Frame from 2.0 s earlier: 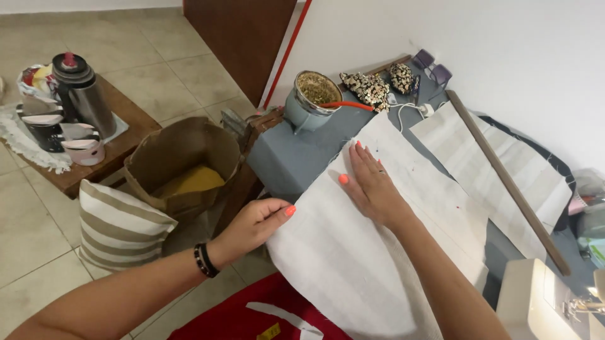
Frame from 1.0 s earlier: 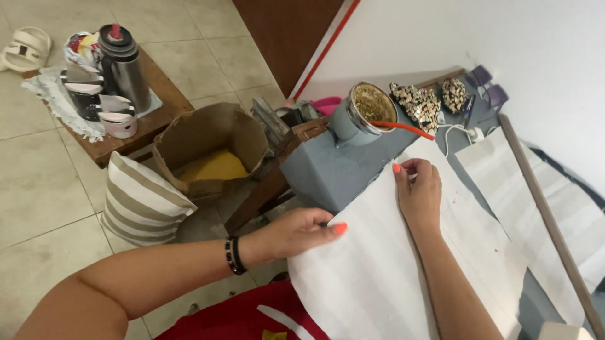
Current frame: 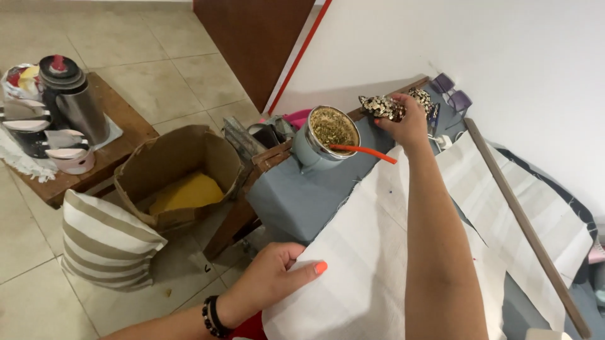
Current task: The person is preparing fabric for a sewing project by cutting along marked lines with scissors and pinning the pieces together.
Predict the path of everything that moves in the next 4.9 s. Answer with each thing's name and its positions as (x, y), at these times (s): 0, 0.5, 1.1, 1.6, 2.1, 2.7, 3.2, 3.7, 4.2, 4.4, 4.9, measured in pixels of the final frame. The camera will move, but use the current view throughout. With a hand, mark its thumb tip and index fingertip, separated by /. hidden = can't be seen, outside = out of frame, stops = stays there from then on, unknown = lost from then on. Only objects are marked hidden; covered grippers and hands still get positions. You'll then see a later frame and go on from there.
white and beige striped fabric piece: (383, 260) (379, 285) (382, 308) (375, 305) (372, 289) (382, 287) (383, 293) (373, 295) (366, 305) (365, 309) (381, 317)
large floral pincushion: (382, 108) (358, 167) stops
white-headed sewing pin: hidden hidden hidden hidden hidden hidden (323, 288) (308, 287) stops
left hand: (325, 267)/(302, 280) (327, 274)/(320, 275) (319, 296)/(319, 270) (316, 295)/(309, 286) (315, 299)/(311, 284) (315, 292)/(306, 281) (307, 299)/(316, 292) (294, 300)/(306, 291) outside/(311, 319) outside/(317, 328) outside
right hand: (379, 122)/(393, 99) (373, 191)/(374, 150) (352, 169)/(365, 155) (369, 153)/(370, 163) (345, 262)/(355, 266) (321, 285)/(335, 285) (330, 274)/(332, 280) (362, 226)/(355, 224) (358, 149)/(357, 149) (369, 144)/(370, 147) (407, 157)/(403, 157)

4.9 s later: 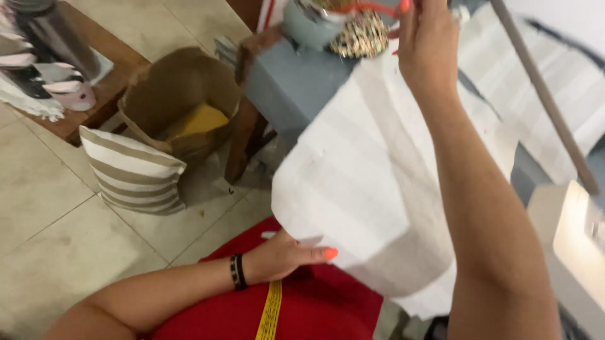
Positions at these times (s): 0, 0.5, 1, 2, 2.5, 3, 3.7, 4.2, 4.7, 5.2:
white and beige striped fabric piece: (388, 179) (394, 186) (398, 182) (391, 188) (375, 175) (518, 182) (448, 163) (441, 158) (437, 144) (438, 140)
green-headed sewing pin: hidden hidden (374, 241) (376, 105) stops
left hand: (334, 253)/(347, 226) (357, 248)/(362, 226) (357, 253)/(359, 229) (352, 260)/(355, 238) (310, 245)/(309, 205) (423, 116)/(445, 71) (318, 167)/(331, 155) (320, 184)/(333, 165) (334, 162)/(336, 134) (337, 167)/(343, 150)
right hand: outside/(406, 5) (413, 250)/(414, 252) (382, 242)/(385, 242) (469, 167)/(468, 154) (461, 115)/(497, 127) unknown

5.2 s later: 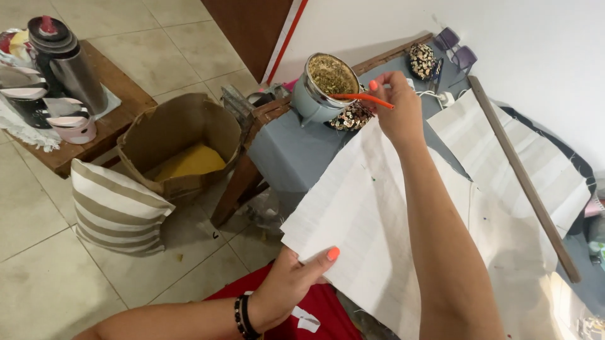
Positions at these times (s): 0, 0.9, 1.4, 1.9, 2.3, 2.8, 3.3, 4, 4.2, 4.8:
white and beige striped fabric piece: (435, 236) (415, 253) (414, 247) (416, 248) (419, 245) (412, 245) (412, 243) (429, 251) (429, 253) (440, 282)
magenta-headed sewing pin: hidden hidden hidden (349, 248) (338, 258) (338, 260) (334, 262) (339, 257) stops
left hand: (336, 253)/(342, 230) (304, 274)/(312, 254) (303, 271)/(311, 254) (323, 261)/(325, 248) (324, 264)/(324, 248) (324, 268)/(324, 254) (326, 269)/(325, 250) (336, 271)/(341, 255) (342, 267)/(347, 257) (355, 321)/(356, 327)
right hand: (372, 83)/(375, 91) (320, 282)/(323, 275) (315, 283)/(317, 277) (354, 243)/(353, 237) (345, 256)/(355, 256) (345, 257)/(357, 259) (339, 261)/(353, 265) (347, 255)/(352, 256) (345, 255)/(352, 256) (447, 320)/(438, 310)

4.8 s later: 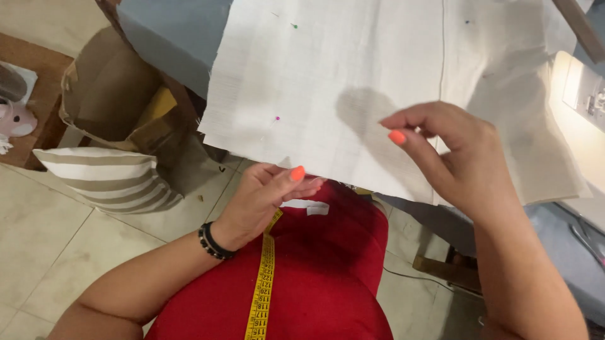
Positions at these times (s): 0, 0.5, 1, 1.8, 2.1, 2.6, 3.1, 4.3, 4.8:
white and beige striped fabric piece: (388, 99) (398, 110) (387, 97) (371, 95) (431, 108) outside (552, 81) (353, 92) (353, 96)
left hand: (301, 175)/(313, 182) (334, 171)/(343, 178) (246, 151)/(256, 162) (287, 190)/(302, 187) (309, 47)/outside outside outside (295, 55)/(273, 60) (203, 26)/(178, 2)
right hand: (393, 134)/(386, 128) (414, 193)/(412, 184) (432, 199)/(417, 185) (406, 184)/(373, 139) (545, 187)/(541, 216) unknown

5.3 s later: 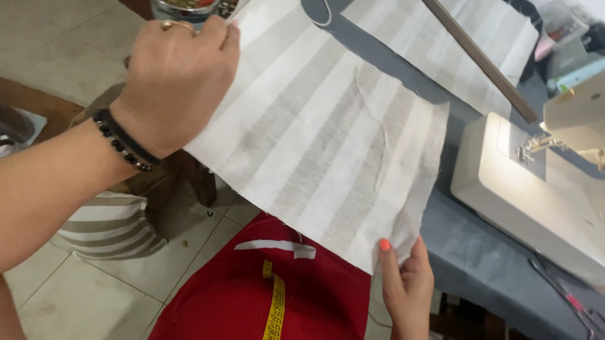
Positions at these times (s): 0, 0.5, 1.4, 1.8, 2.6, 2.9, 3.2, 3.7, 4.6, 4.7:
white and beige striped fabric piece: (312, 132) (281, 123) (272, 126) (270, 125) (277, 116) (314, 129) (314, 132) (271, 129) (275, 130) (277, 128)
metal scissors with pink band: (570, 298) (570, 298) (570, 298) (570, 298) (570, 298) (570, 298) (559, 300) (576, 329) (356, 286) (355, 285)
left hand: (211, 19)/(210, 56) (267, 129)/(257, 96) (353, 231)/(389, 219) (358, 274)/(390, 219) (366, 312)/(380, 248) (340, 249)/(349, 228) (348, 251)/(356, 226) (360, 244)/(366, 242) (367, 251)/(370, 261) (367, 252)/(377, 251)
right hand: (386, 241)/(393, 220) (404, 271)/(428, 243) (390, 267)/(411, 244) (388, 268)/(407, 247) (391, 274)/(411, 249) outside/(581, 317) outside/(586, 314) outside (331, 312)/(327, 319) (331, 310)/(328, 319)

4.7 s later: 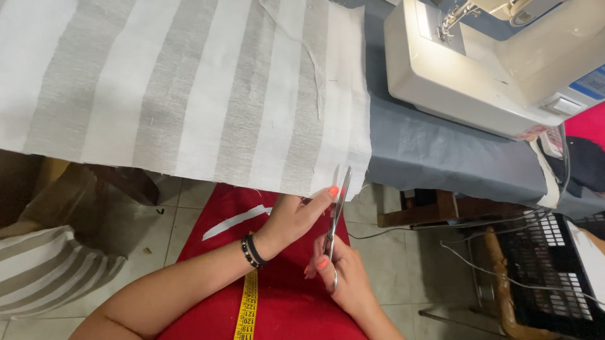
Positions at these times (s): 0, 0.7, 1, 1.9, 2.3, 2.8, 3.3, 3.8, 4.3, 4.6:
white and beige striped fabric piece: (184, 90) (192, 94) (191, 79) (189, 81) (190, 79) (188, 77) (189, 74) (196, 72) (197, 79) (194, 84)
metal scissors with pink band: (334, 224) (333, 229) (333, 229) (339, 210) (338, 213) (347, 196) (353, 193) (355, 190) (359, 177) (358, 171)
left hand: (335, 189)/(343, 184) (333, 190)/(320, 210) (335, 186)/(335, 203) (322, 187)/(357, 187) (321, 188)/(348, 193) (323, 194)/(330, 234) (322, 192)/(349, 203) (320, 191)/(344, 198) (313, 201)/(333, 206) (309, 208)/(310, 225)
right hand: (320, 256)/(320, 264) (317, 258)/(319, 269) (315, 256)/(318, 269) (320, 239)/(325, 252) (318, 241)/(326, 257) (333, 225)/(331, 241) (339, 214)/(333, 233) (340, 211)/(341, 234) (344, 194)/(336, 218) (349, 185)/(341, 216)

